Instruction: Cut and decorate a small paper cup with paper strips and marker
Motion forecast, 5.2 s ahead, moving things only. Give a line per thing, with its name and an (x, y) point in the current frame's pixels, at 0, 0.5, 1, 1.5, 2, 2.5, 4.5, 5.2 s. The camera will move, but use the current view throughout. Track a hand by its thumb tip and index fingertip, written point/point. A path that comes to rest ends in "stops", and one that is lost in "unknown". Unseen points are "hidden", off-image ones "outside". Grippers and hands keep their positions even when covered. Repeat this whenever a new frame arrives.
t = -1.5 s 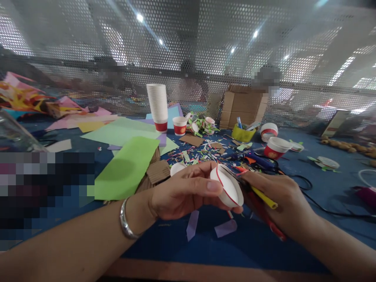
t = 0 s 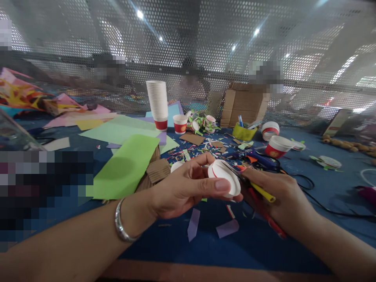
white paper cup base with red edge: (225, 179) (224, 179) (225, 183) (224, 181) (226, 182) (221, 175) (223, 182) (223, 186)
left hand: (232, 185)/(222, 175) (230, 185)/(225, 177) (230, 185)/(227, 181) (227, 176)/(231, 181) (223, 173)/(234, 187) (229, 189)/(224, 174) (225, 179)/(231, 187) (221, 180)/(234, 195)

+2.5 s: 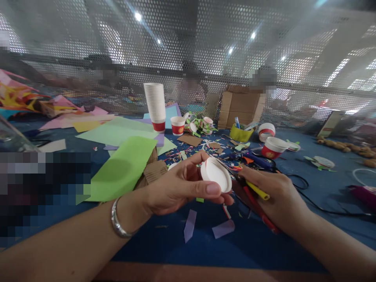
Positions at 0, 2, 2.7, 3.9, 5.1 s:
white paper cup base with red edge: (216, 175) (218, 183) (218, 187) (219, 181) (215, 182)
left hand: (224, 190)/(219, 175) (219, 180)/(226, 188) (216, 181)/(229, 195) (214, 168)/(233, 188) (211, 159)/(226, 189)
right hand: (240, 182)/(237, 186) (246, 185)/(238, 188) (247, 189)/(238, 189) (244, 185)/(234, 184) (240, 185)/(236, 187)

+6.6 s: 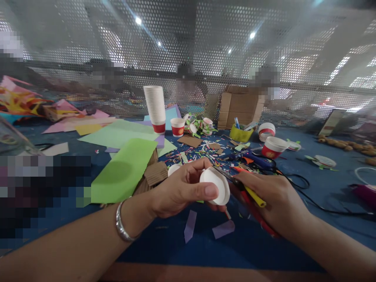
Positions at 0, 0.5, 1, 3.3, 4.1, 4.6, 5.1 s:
white paper cup base with red edge: (215, 186) (213, 174) (180, 144) (207, 168) (220, 182) (194, 158) (192, 156)
scissors with red and yellow handles: (244, 194) (247, 186) (237, 194) (240, 207) (240, 207) (240, 207) (236, 206)
left hand: (222, 192)/(219, 181) (212, 159)/(220, 180) (182, 136)/(186, 140) (215, 175)/(209, 164) (224, 191)/(224, 183) (204, 154)/(202, 154) (201, 153)/(199, 155)
right hand: (239, 187)/(239, 193) (233, 179)/(241, 187) (227, 192)/(238, 192) (239, 196)/(235, 187) (228, 188)/(229, 187) (248, 188)/(253, 189) (249, 196)/(258, 206)

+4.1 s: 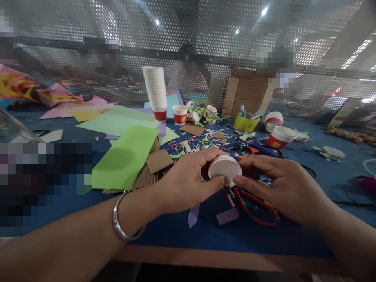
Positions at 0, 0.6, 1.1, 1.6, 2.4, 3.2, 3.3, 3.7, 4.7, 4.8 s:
white paper cup base with red edge: (225, 170) (198, 145) (196, 143) (193, 141) (190, 141) (200, 144) (200, 140) (203, 148) (210, 154) (209, 154)
scissors with red and yellow handles: (249, 201) (249, 201) (244, 195) (254, 178) (268, 154) stops
small dark metal snips: hidden (288, 216) (288, 216) (288, 216) (255, 190) (239, 157) (234, 153) (228, 156) (229, 159) (227, 159)
left hand: (229, 179)/(230, 171) (208, 141)/(206, 142) (205, 140)/(203, 143) (203, 138)/(201, 140) (197, 136)/(199, 132) (203, 138)/(206, 131) (207, 143)/(207, 131) (211, 155)/(211, 138) (220, 167)/(218, 145) (220, 166)/(217, 146)
right hand: (233, 176)/(234, 176) (252, 177)/(257, 178) (253, 185)/(261, 194) unknown

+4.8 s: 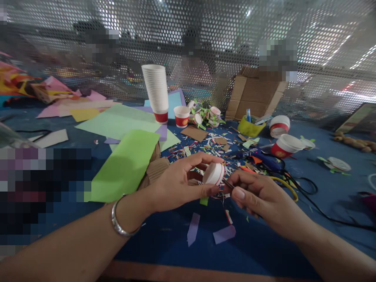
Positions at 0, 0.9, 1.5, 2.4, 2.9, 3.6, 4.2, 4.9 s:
small dark metal snips: (232, 187) (228, 192) (226, 188) (229, 188) (230, 197) (234, 206) (233, 201) (239, 203)
left hand: (224, 191)/(221, 165) (221, 193)/(224, 167) (219, 188)/(219, 163) (213, 188)/(220, 164) (219, 192)/(223, 167) (219, 191)/(225, 168) (215, 190)/(221, 167) (219, 195)/(224, 166)
right hand: (228, 188)/(231, 199) (221, 195)/(235, 210) (221, 193)/(231, 206) (224, 188)/(223, 192) (225, 191)/(225, 197) (229, 195)/(228, 200) (227, 193)/(227, 194) (234, 191)/(233, 192)

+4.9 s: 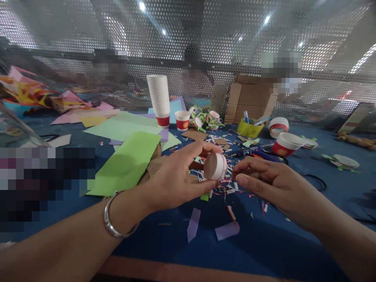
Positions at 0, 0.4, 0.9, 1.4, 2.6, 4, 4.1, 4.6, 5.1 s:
white paper cup base with red edge: (214, 167) (216, 171) (215, 173) (212, 174) (216, 179) (218, 195) (218, 189) (215, 182) (217, 185)
small dark metal snips: (234, 178) (234, 180) (234, 183) (232, 184) (236, 176) (246, 173) (247, 170) (235, 177) (237, 183)
left hand: (218, 184)/(222, 154) (215, 187)/(225, 159) (212, 188)/(227, 165) (210, 179)/(224, 169) (228, 189)/(213, 199) (237, 206)/(227, 203) (238, 198)/(229, 193) (231, 183)/(222, 178) (229, 191)/(215, 192)
right hand: (233, 176)/(233, 182) (232, 179)/(233, 189) (230, 183)/(236, 193) (228, 182)/(231, 189) (227, 179)/(227, 180) (231, 184)/(234, 191) (233, 177)/(234, 187) (226, 184)/(232, 192) (226, 188)/(234, 198)

